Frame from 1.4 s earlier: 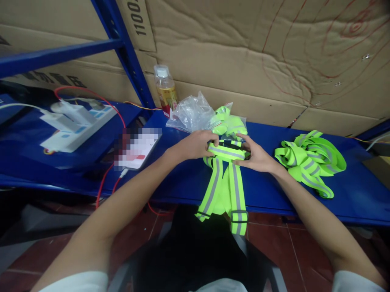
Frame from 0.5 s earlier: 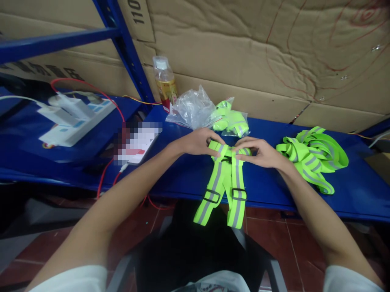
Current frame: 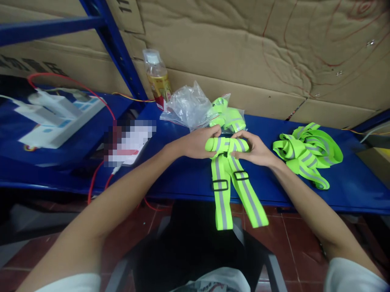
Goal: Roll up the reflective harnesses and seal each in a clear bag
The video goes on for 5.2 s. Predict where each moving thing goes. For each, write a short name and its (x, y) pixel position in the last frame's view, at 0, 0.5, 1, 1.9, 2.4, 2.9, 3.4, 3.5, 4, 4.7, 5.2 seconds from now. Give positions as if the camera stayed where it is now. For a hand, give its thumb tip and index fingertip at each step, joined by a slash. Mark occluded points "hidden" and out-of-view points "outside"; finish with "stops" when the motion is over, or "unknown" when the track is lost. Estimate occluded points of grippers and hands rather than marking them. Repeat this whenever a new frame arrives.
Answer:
neon green reflective harness: (228, 158) (229, 158) (231, 157) (228, 149) (230, 149) (228, 151) (229, 154) (228, 153) (229, 144) (232, 144) (228, 148)
left hand: (215, 153)/(215, 141) (223, 156)/(217, 149) (221, 156)/(221, 144) (219, 153)/(224, 132) (220, 146)/(224, 124) (219, 148)/(234, 134) (227, 160)/(242, 138) (228, 164)/(237, 126) (228, 166)/(226, 129) (216, 151)/(219, 158) (226, 144)/(223, 132)
right hand: (231, 155)/(233, 142) (235, 157)/(242, 149) (234, 158)/(238, 141) (242, 160)/(241, 150) (236, 158)/(237, 142) (235, 159)/(253, 154) (237, 155)/(234, 143) (238, 155)/(238, 146) (239, 149)/(250, 142) (239, 148)/(248, 142) (238, 153)/(238, 146)

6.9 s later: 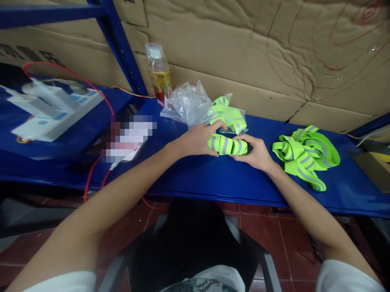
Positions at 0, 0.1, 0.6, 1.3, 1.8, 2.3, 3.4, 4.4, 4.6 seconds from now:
neon green reflective harness: (227, 145) (228, 146) (236, 132) (237, 132) (228, 156) (231, 148) (234, 145) (231, 141) (231, 139)
clear zip bag: (191, 103) (191, 103) (191, 103) (192, 102) (219, 97) (221, 100) (241, 97) (235, 101) (232, 97)
left hand: (218, 156)/(225, 133) (219, 158)/(226, 137) (239, 146)/(232, 133) (209, 123)/(203, 114) (209, 118)/(213, 118) (216, 131)/(225, 120) (219, 131)/(229, 125) (230, 138)/(226, 124) (230, 136)/(224, 123)
right hand: (230, 156)/(231, 142) (230, 157)/(230, 141) (241, 136)/(238, 128) (244, 130)/(240, 123) (231, 149)/(226, 136) (232, 145)/(232, 132) (238, 135)/(240, 130) (233, 144)/(244, 138) (235, 144)/(238, 131)

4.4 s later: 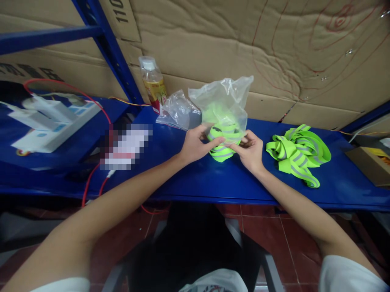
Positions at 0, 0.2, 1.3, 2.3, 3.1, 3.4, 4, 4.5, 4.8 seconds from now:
neon green reflective harness: (224, 143) (224, 141) (221, 136) (221, 135) (220, 135) (221, 136) (217, 135) (225, 129) (223, 131)
clear zip bag: (223, 105) (220, 102) (232, 113) (229, 104) (231, 103) (229, 103) (224, 107) (225, 116) (224, 118)
left hand: (223, 140)/(219, 127) (222, 138)/(217, 127) (222, 140)/(216, 122) (227, 146)/(216, 130) (223, 144)/(216, 126) (224, 144)/(215, 120) (221, 135)/(213, 124) (214, 126)/(214, 127) (215, 127)/(213, 117)
right hand: (226, 146)/(236, 140) (227, 145)/(230, 133) (228, 143)/(239, 137) (234, 133)/(232, 141) (233, 136)/(235, 135) (233, 135)/(235, 130) (223, 153)/(230, 130) (229, 142)/(235, 119) (228, 145)/(232, 122)

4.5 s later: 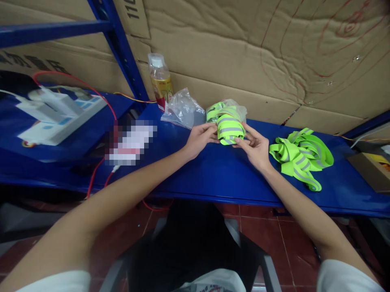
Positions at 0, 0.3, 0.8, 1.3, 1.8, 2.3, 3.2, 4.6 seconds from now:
clear zip bag: (232, 117) (232, 118) (227, 118) (228, 118) (231, 121) (230, 122) (229, 122) (230, 132)
left hand: (219, 126)/(219, 127) (221, 127)/(219, 117) (224, 132)/(221, 132) (223, 133)/(217, 131) (234, 153)/(230, 129) (229, 142)/(233, 122) (226, 137)/(226, 123) (226, 143)/(230, 131)
right hand: (235, 142)/(241, 120) (233, 146)/(238, 122) (240, 137)/(242, 127) (238, 142)/(241, 124) (236, 142)/(245, 130) (237, 140)/(243, 126) (239, 137)/(239, 129) (233, 144)/(235, 127)

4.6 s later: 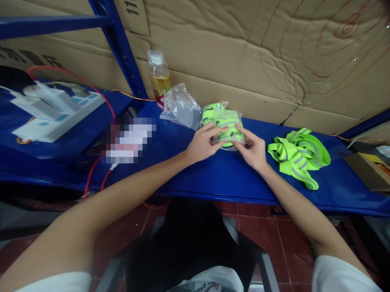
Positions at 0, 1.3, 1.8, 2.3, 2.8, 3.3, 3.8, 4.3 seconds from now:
neon green reflective harness: (229, 131) (227, 149) (224, 158) (222, 155) (219, 152) (220, 153) (220, 155) (220, 157)
clear zip bag: (229, 131) (228, 145) (224, 156) (222, 155) (219, 150) (220, 151) (220, 154) (220, 155)
left hand: (225, 141)/(229, 129) (229, 138)/(228, 130) (228, 137)/(224, 140) (223, 128)/(225, 134) (218, 122)/(220, 128) (223, 131)/(222, 130) (224, 130)/(221, 132) (226, 135)/(221, 134)
right hand: (232, 143)/(234, 126) (240, 138)/(234, 137) (235, 138)/(232, 144) (237, 134)/(234, 138) (240, 133)/(240, 134) (241, 132)/(240, 134) (236, 135)/(236, 136) (237, 135)/(238, 136)

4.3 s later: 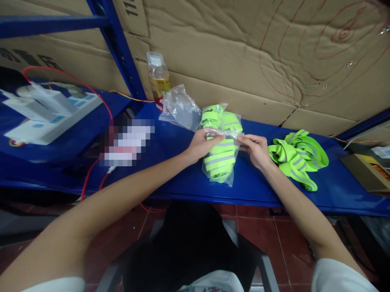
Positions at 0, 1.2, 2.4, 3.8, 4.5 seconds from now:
neon green reflective harness: (220, 159) (226, 159) (230, 161) (232, 172) (234, 171)
clear zip bag: (220, 157) (226, 159) (230, 160) (233, 171) (234, 170)
left hand: (226, 137)/(221, 136) (221, 126)/(220, 133) (226, 133)/(224, 134) (230, 147)/(228, 148) (231, 141)/(226, 145)
right hand: (238, 137)/(238, 138) (237, 138)/(238, 138) (238, 136)/(240, 137) (229, 148)/(230, 146) (233, 146)/(233, 145)

